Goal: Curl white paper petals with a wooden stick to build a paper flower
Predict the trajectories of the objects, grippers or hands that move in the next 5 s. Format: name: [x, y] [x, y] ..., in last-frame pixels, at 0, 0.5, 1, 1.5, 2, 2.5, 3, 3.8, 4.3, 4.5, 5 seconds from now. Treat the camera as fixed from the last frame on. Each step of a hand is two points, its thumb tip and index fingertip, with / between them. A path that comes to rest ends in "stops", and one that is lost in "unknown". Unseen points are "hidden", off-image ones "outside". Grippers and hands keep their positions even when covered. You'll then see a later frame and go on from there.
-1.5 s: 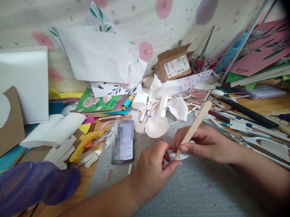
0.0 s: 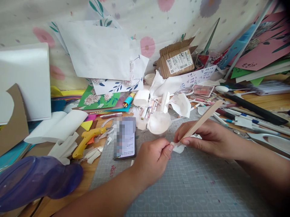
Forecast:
flat wooden craft stick: [200, 123] [199, 122] [193, 119] [193, 121] [196, 121] [195, 123] stops
left hand: [171, 145]/[169, 158] [169, 148]/[168, 157] [147, 145]/[151, 150] [110, 145]/[118, 140] [106, 141]/[115, 139] [111, 144]/[119, 142] [107, 142]/[115, 138] [107, 141]/[114, 139] [113, 144]/[122, 144] [111, 142]/[119, 142] [108, 141]/[115, 140]
right hand: [182, 143]/[180, 147] [181, 143]/[178, 147] [178, 136]/[176, 140] [179, 138]/[176, 142] [180, 138]/[177, 143] [180, 138]/[177, 143] [181, 139]/[178, 143] [181, 140]/[179, 145] stops

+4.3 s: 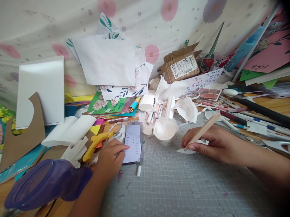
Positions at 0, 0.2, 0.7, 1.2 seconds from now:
left hand: [121, 149]/[128, 148] [119, 146]/[126, 146] [116, 146]/[122, 144] [119, 146]/[128, 141]

